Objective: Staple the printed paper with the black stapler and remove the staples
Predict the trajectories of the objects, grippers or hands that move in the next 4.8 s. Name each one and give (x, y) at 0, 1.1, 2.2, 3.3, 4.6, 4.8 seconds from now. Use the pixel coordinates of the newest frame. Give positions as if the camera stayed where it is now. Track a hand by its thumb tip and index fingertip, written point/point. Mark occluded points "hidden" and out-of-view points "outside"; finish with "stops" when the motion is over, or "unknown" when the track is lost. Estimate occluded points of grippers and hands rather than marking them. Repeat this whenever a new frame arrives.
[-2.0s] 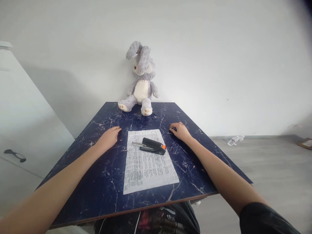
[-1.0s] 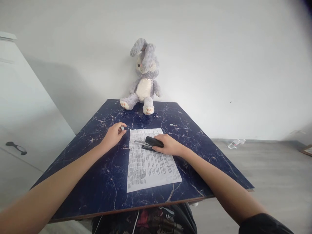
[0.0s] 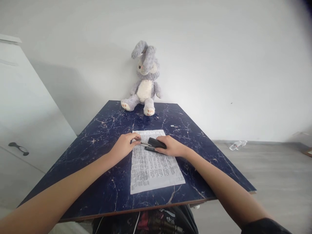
black stapler: (156, 145) (157, 146) (161, 148) (153, 154) stops
printed paper: (155, 162) (155, 162) (155, 162) (138, 159) (155, 170) (156, 169)
left hand: (140, 142)/(142, 140) (142, 146)/(144, 145) (138, 137)/(138, 136) (106, 121)/(107, 120) (134, 137)/(134, 136) (134, 135)/(134, 136)
right hand: (156, 150)/(160, 148) (156, 150)/(160, 148) (158, 151)/(163, 149) (127, 131)/(130, 123) (146, 132)/(145, 132) (144, 133)/(143, 133)

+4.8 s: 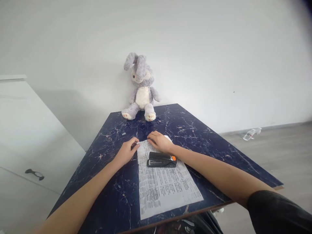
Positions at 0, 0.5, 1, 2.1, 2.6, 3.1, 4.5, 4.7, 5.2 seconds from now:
black stapler: (161, 160) (161, 160) (161, 160) (161, 160) (161, 160) (161, 160) (183, 138) (184, 145) (179, 149)
printed paper: (165, 177) (166, 177) (165, 177) (165, 176) (167, 176) (167, 177) (156, 175) (155, 176) (152, 180)
left hand: (139, 145)/(139, 145) (141, 145)/(142, 142) (143, 147)/(143, 147) (143, 149)/(144, 150) (144, 149)/(144, 150) (147, 152)/(149, 144) (159, 167)/(165, 156) (159, 172)/(165, 161) (159, 173)/(168, 164)
right hand: (148, 141)/(147, 141) (147, 144)/(145, 142) (146, 146)/(146, 145) (147, 148)/(147, 149) (147, 148)/(146, 147) (149, 141)/(145, 140) (183, 142)/(177, 138) (184, 149)/(179, 147) (179, 155)/(180, 151)

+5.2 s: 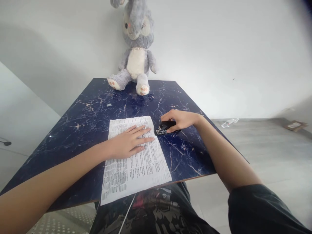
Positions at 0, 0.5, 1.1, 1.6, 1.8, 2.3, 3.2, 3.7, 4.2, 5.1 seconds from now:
black stapler: (167, 127) (165, 131) (159, 134) (159, 135) (159, 136) (157, 139) (161, 134) (163, 132) (165, 113) (150, 129)
printed paper: (134, 158) (124, 161) (123, 160) (120, 160) (120, 160) (120, 160) (120, 160) (122, 160) (141, 143) (140, 143)
left hand: (144, 148)/(155, 140) (144, 144)/(154, 138) (143, 141)/(147, 138) (139, 148)/(149, 148) (137, 153)/(150, 150) (139, 156)/(151, 152) (138, 156)/(151, 153) (136, 152)/(147, 145) (139, 156)/(151, 143) (139, 138)/(135, 120)
right hand: (168, 133)/(169, 129) (164, 137)/(169, 131) (158, 142)/(159, 139) (156, 142)/(152, 139) (155, 147)/(149, 139) (143, 132)/(148, 139) (143, 135)/(148, 137) (166, 137)/(164, 134) (161, 112)/(164, 109) (159, 138)/(150, 130)

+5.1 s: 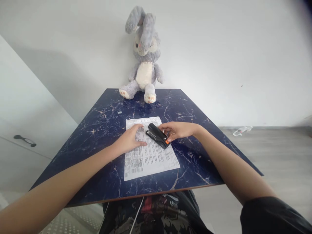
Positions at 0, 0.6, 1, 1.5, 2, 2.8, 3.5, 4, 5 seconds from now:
black stapler: (157, 135) (150, 130) (149, 126) (155, 132) (151, 132) (155, 134) (155, 134) (155, 134) (153, 132)
small strip of staples: (119, 112) (119, 112) (119, 112) (119, 112) (119, 112) hidden hidden (131, 122) hidden
left hand: (147, 144)/(144, 126) (143, 130)/(141, 122) (138, 124)/(140, 122) (146, 137)/(145, 137) (141, 135)/(143, 133) (120, 120)/(121, 116) (120, 120)/(124, 120) (135, 124)/(133, 122) (143, 131)/(143, 130)
right hand: (166, 144)/(157, 136) (156, 134)/(148, 131) (156, 130)/(147, 126) (148, 139)/(145, 127) (151, 143)/(147, 142) (172, 116)/(169, 115) (172, 117)/(169, 114) (172, 116)/(169, 114) (152, 136)/(149, 130)

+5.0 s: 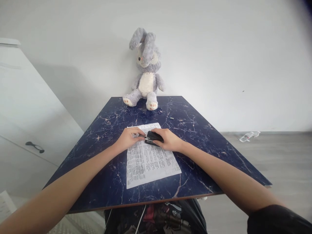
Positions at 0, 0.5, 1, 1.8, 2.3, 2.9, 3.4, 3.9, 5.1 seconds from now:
black stapler: (155, 138) (155, 139) (155, 138) (153, 144) (156, 140) (180, 143) (155, 146) stops
printed paper: (150, 156) (150, 156) (150, 156) (150, 156) (155, 154) (176, 156) (182, 150) (154, 152) (150, 157)
left hand: (145, 138)/(145, 136) (145, 138)/(146, 137) (144, 139)/(145, 139) (146, 143)/(145, 140) (142, 137)/(140, 128) (139, 135)/(138, 130) (138, 135)/(138, 130) (126, 124)/(130, 120) (131, 132)/(134, 129)
right hand: (154, 142)/(151, 137) (154, 142)/(151, 137) (155, 142)/(151, 137) (151, 147)/(146, 141) (154, 147)/(152, 139) (182, 149)/(182, 145) (179, 123)/(178, 124) (146, 127)/(148, 119) (147, 130)/(148, 122)

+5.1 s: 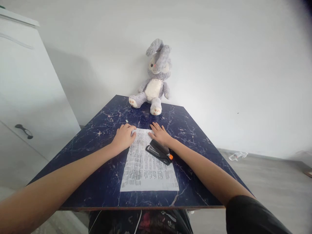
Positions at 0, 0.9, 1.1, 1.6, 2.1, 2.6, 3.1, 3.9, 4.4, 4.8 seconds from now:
black stapler: (159, 152) (170, 150) (174, 148) (189, 153) (188, 154) (186, 153) (181, 155) (180, 156) stops
printed paper: (148, 161) (155, 161) (154, 161) (147, 148) (148, 143) stops
left hand: (134, 132)/(137, 130) (146, 142)/(141, 137) (144, 140)/(142, 137) (137, 131)/(141, 129) (136, 129)/(138, 125) (137, 130)/(140, 127) stops
right hand: (149, 133)/(150, 125) (164, 154)/(168, 152) (170, 148)/(172, 150) (187, 158)/(184, 155) (186, 161)/(185, 156) (182, 155)/(177, 151) (172, 145)/(180, 152) (172, 146)/(179, 150) stops

